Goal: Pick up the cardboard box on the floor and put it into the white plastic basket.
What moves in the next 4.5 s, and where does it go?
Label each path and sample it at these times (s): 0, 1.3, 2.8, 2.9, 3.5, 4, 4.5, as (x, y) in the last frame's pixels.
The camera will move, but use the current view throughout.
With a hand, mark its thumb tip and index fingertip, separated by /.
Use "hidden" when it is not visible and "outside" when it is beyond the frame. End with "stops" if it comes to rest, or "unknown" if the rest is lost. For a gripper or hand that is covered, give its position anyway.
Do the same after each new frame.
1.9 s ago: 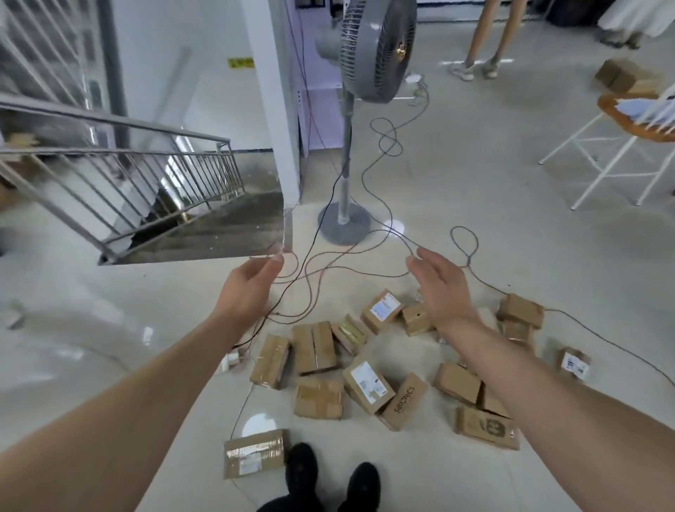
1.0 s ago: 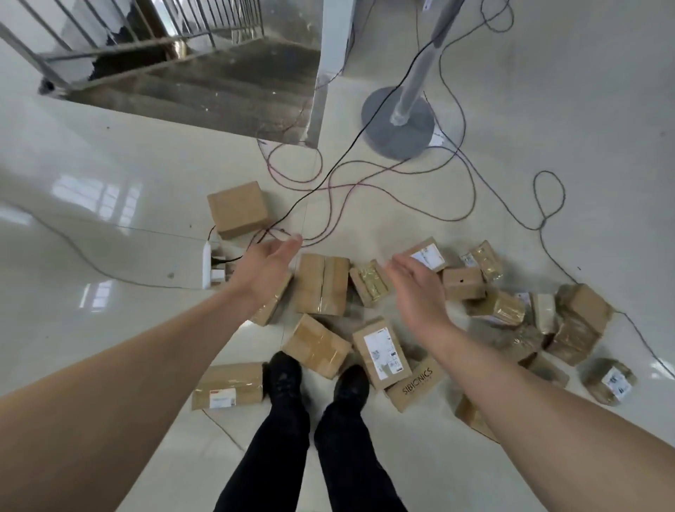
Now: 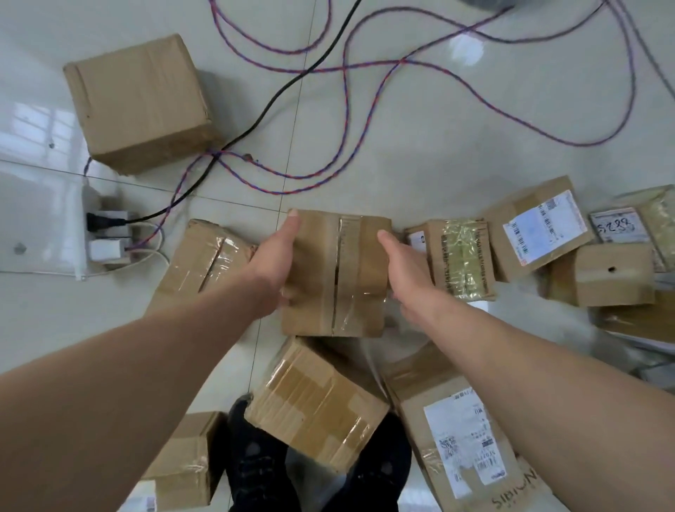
cardboard box with crumpled tape seam and scribbled label: (335, 274) (332, 230) hidden hidden hidden hidden hidden
left hand: (297, 206)/(302, 233) (284, 209)/(285, 227) unknown

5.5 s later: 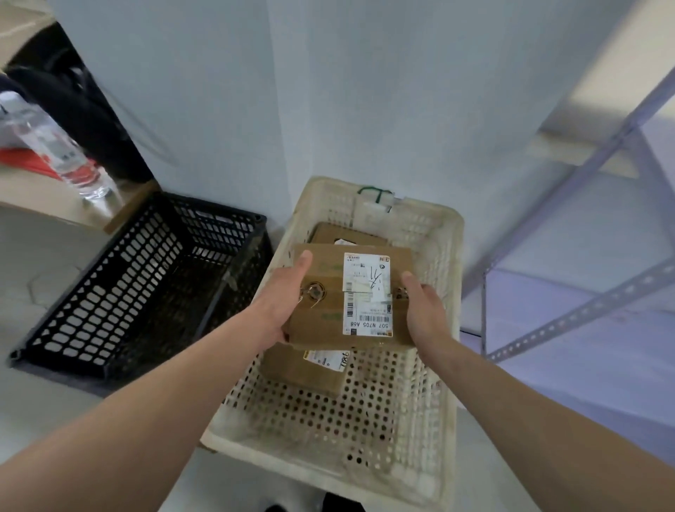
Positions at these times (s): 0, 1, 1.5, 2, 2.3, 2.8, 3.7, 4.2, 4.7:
cardboard box with crumpled tape seam and scribbled label: (351, 297) (362, 346) (371, 350) (367, 341) (371, 340) (393, 359) (391, 339) stops
left hand: (306, 252)/(325, 275) (342, 314)/(319, 318) (344, 348)/(332, 345) (338, 334)/(321, 328) (341, 338)/(325, 334) (356, 373)/(358, 374) (364, 358)/(367, 355) (374, 354)/(373, 355) (379, 344)/(381, 350)
right hand: (406, 272)/(403, 289) (396, 306)/(403, 319) (392, 293)/(400, 301) (390, 289)/(397, 297) (383, 288)/(392, 294) (380, 304)/(393, 309) (384, 300)/(396, 285) (380, 306)/(393, 292) (379, 320)/(387, 299)

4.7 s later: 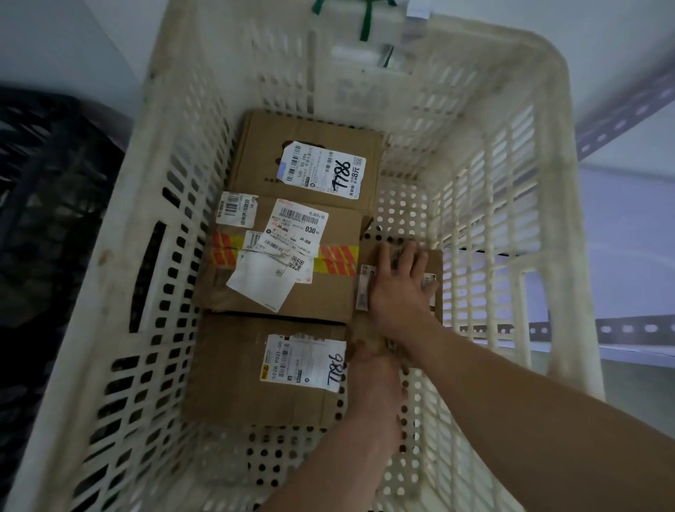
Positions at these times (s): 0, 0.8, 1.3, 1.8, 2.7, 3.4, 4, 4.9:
left hand: (395, 345)/(395, 344) (304, 353)/(321, 356) outside unknown
right hand: (381, 281)/(390, 242) (370, 276)/(395, 233) (108, 322)/(194, 199) unknown

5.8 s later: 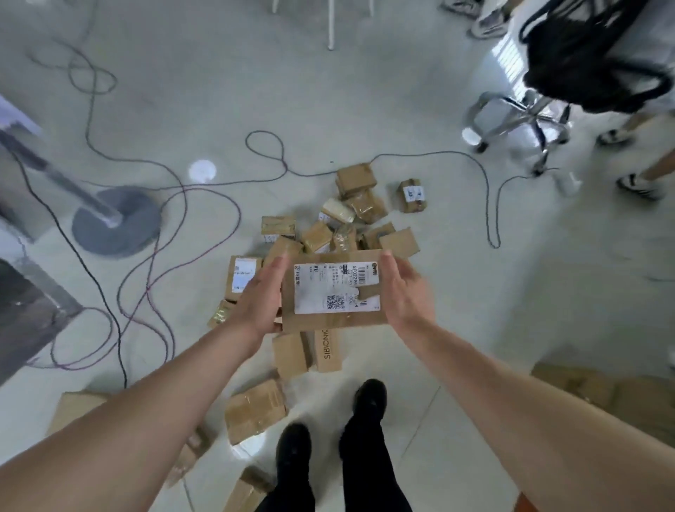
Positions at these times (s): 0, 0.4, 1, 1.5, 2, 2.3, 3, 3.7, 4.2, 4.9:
flat cardboard box with torn QR label: (334, 289) (568, 308) outside outside outside outside outside outside outside outside
left hand: (283, 250)/(306, 267) (544, 219)/(512, 251) outside outside outside outside outside outside outside outside
right hand: (387, 250)/(377, 276) (671, 282)/(617, 289) outside unknown

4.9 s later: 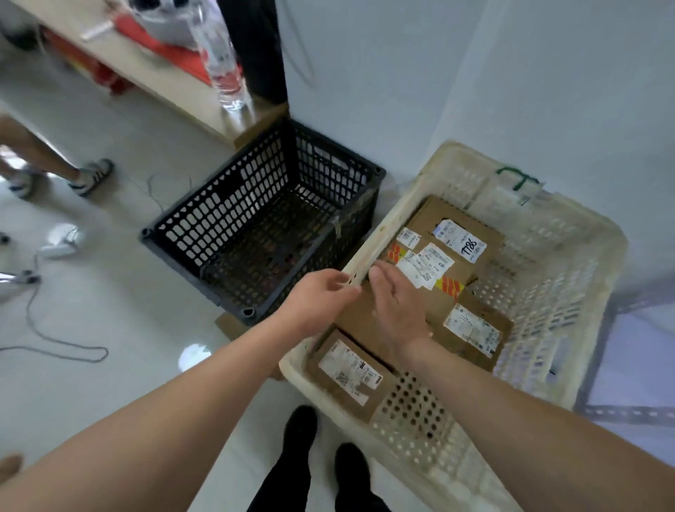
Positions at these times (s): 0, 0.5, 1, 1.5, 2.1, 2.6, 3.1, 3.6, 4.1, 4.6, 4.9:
left hand: (361, 282)/(348, 273) (150, 367)/(150, 360) outside unknown
right hand: (374, 265)/(371, 266) (201, 318)/(208, 296) outside unknown

